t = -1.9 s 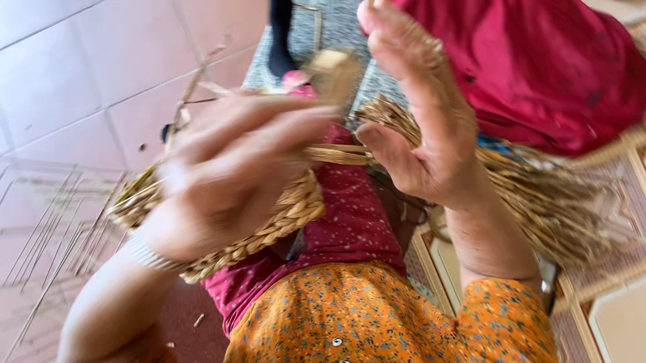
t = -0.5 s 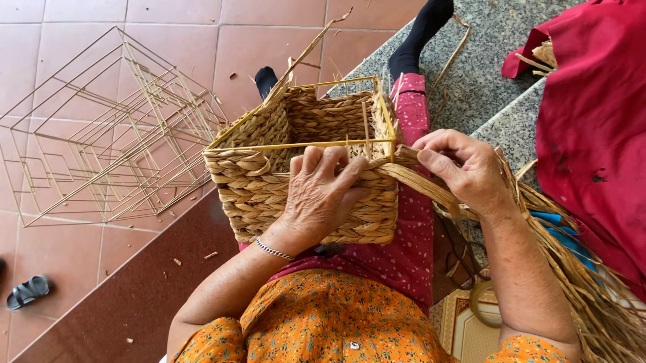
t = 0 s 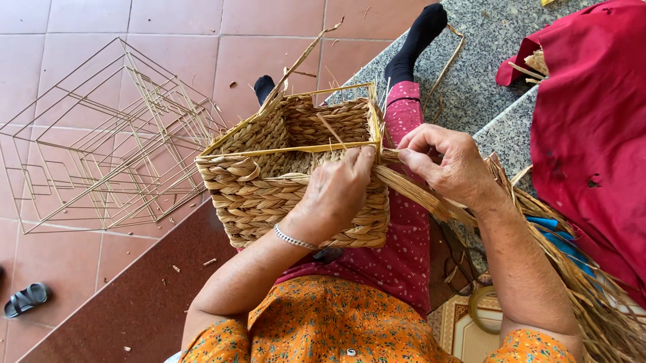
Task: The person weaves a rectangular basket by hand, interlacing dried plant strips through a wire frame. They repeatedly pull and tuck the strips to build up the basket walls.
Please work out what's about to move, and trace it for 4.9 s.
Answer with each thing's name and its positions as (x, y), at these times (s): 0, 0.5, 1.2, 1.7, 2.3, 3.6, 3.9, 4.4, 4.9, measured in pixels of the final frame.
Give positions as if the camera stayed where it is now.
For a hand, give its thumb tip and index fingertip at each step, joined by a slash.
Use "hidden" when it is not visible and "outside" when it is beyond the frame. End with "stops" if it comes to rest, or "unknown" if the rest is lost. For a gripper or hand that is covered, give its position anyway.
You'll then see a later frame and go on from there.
woven basket with yellow wire frame: (295, 169) (300, 171) (302, 171) (306, 175) (306, 173) (274, 169) (248, 175) (286, 170) (290, 170)
left hand: (357, 173)/(364, 153) (362, 172)/(375, 154) (378, 171)/(379, 167) (381, 170)/(383, 168) (389, 170)/(380, 169) (292, 136)/(291, 140) (192, 148)/(189, 147) (166, 179)/(166, 180) (213, 195)/(210, 190)
right hand: (402, 156)/(406, 157) (394, 160)/(397, 166) (411, 186)/(418, 175) (401, 160)/(398, 161) (421, 181)/(426, 171) (407, 136)/(406, 145) (366, 116)/(367, 121) (405, 102)/(401, 114) (376, 110)/(385, 97)

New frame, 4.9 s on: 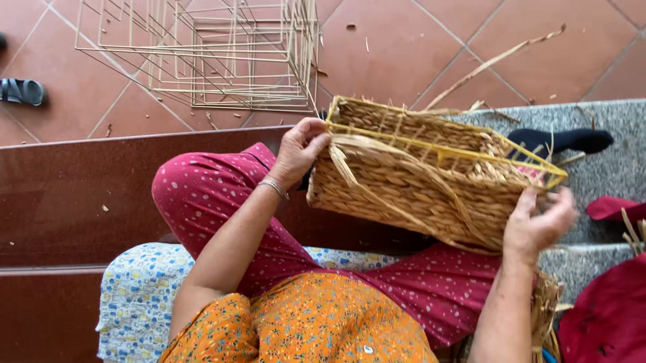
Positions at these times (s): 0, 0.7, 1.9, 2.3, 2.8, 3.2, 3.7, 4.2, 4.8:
woven basket with yellow wire frame: (429, 176) (437, 176) (446, 176) (446, 175) (444, 175) (444, 174) (447, 177) (449, 177) (453, 181)
left hand: (330, 134)/(328, 126) (347, 151)/(354, 141) (366, 163)/(359, 151) (364, 140)/(360, 136) (361, 138)/(357, 133) (362, 135)/(364, 118) (370, 149)/(382, 149) (376, 171)/(385, 144) (369, 152)/(371, 154)
right hand: (537, 185)/(553, 181) (381, 158)/(384, 147) (381, 159)/(401, 165) (384, 173)/(396, 178) (356, 196)/(362, 188) (393, 170)/(401, 171) (399, 168)/(407, 167) (401, 154)/(411, 157) (397, 162)/(415, 173)

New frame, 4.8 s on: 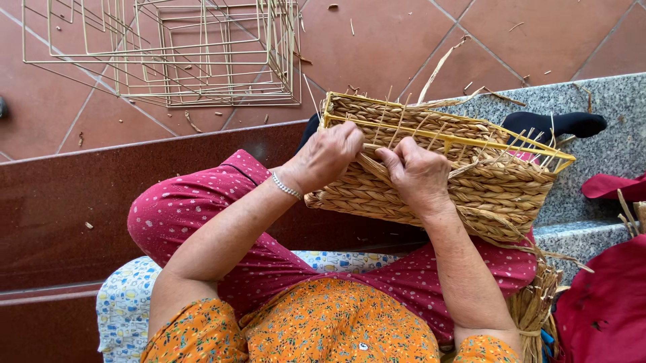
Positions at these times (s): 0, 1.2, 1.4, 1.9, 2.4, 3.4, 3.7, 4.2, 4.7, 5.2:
left hand: (348, 141)/(350, 144) (355, 158)/(379, 132) (363, 171)/(367, 154) (358, 158)/(362, 151) (376, 131)/(385, 91) (390, 144)/(396, 130) (384, 156)/(400, 144) (379, 147)/(377, 142) (377, 122)/(383, 117) (383, 167)/(405, 144)
right hand: (377, 151)/(397, 160) (393, 175)/(402, 165) (386, 158)/(398, 153) (388, 147)/(408, 149) (392, 179)/(408, 170) (433, 144)/(436, 129) (404, 149)/(417, 143) (397, 147)/(419, 154) (412, 177)/(421, 169) (431, 162)/(440, 156)

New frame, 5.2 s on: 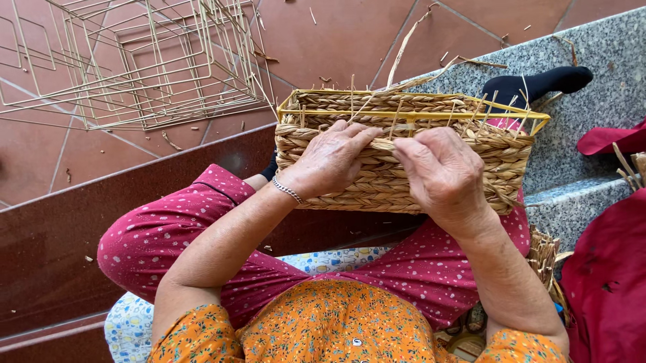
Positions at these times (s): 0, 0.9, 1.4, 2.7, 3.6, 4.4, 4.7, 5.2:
woven basket with yellow wire frame: (404, 151) (405, 154) (394, 153) (399, 157) (415, 163) (409, 156) (407, 145) (402, 140)
long dried plant strip: hidden hidden hidden hidden hidden hidden (565, 206) (536, 191)
left hand: (357, 160)/(376, 132) (369, 130)/(364, 124) (358, 134)/(362, 131) (384, 124)/(381, 117) (395, 142)/(394, 140) (387, 132)/(384, 127) (374, 138)/(381, 132) (378, 139)/(378, 136)
right hand: (401, 149)/(407, 141) (395, 151)/(406, 151) (409, 165)/(416, 159) (459, 154)/(467, 158) (527, 277)/(534, 277) (573, 52)/(570, 49) (410, 124)/(414, 117) (387, 125)/(394, 120)

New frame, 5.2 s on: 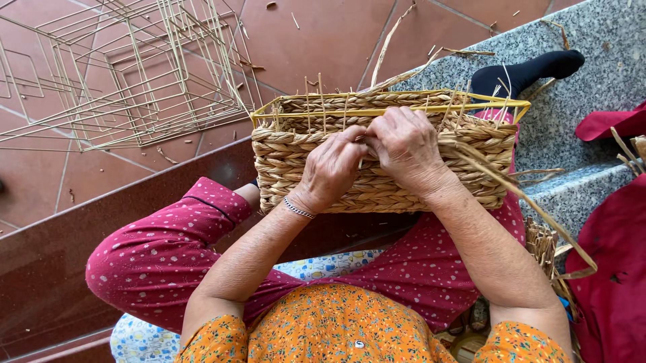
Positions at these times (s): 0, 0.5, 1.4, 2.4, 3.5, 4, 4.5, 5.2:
woven basket with yellow wire frame: (384, 151) (388, 155) (381, 151) (376, 157) (377, 157) (375, 162) (373, 160) (369, 156)
long dried plant strip: (525, 200) (538, 205) (534, 199) (511, 211) (506, 229) (511, 234) (513, 231) (519, 227)
left hand: (359, 152)/(358, 150) (368, 127)/(373, 97) (370, 156)/(386, 136) (296, 62)/(305, 56) (356, 93)/(350, 109) (365, 108)/(336, 127) (388, 136)/(389, 136) (401, 76)/(386, 134)
right hand: (368, 137)/(375, 131) (413, 161)/(427, 145) (421, 195)/(424, 190) (376, 130)/(382, 123) (379, 146)/(382, 136) (363, 160)/(359, 143) (376, 161)/(381, 158) (403, 139)/(403, 121)

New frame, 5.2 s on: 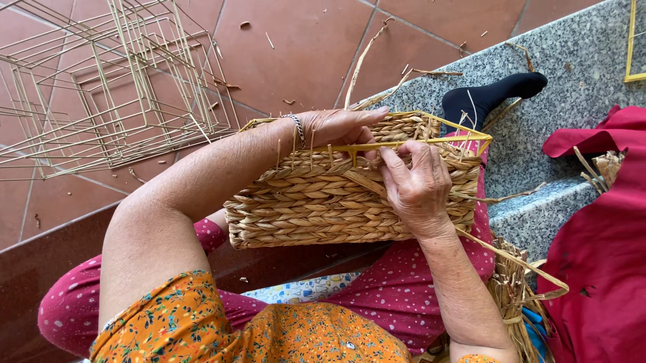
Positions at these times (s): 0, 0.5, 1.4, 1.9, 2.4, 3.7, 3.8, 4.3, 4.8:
woven basket with yellow wire frame: (353, 182) (359, 173) (362, 171) (359, 163) (356, 163) (364, 163) (368, 161) (362, 165) (365, 168)
long dried plant strip: (493, 248) (536, 268) (457, 221) (449, 205) (417, 223) (448, 254) (448, 253) (444, 250) (436, 240)
dried plant strip: hidden hidden hidden hidden hidden hidden hidden (517, 215) (495, 218)
left hand: (382, 110)/(369, 161) (300, 67)/(310, 74) (351, 162)/(363, 153) (258, 162)/(246, 144) (247, 157)/(235, 138) (369, 202)/(392, 190) (369, 201)/(391, 191) (366, 191)/(387, 171) (370, 189)/(383, 172)
right hand: (385, 166)/(385, 150) (377, 134)/(379, 140) (433, 174)/(443, 177) (469, 147)/(475, 159) (456, 195)/(458, 206) (504, 252)/(511, 254) (509, 244)/(512, 249) (499, 132)/(502, 135) (404, 165)/(406, 157)

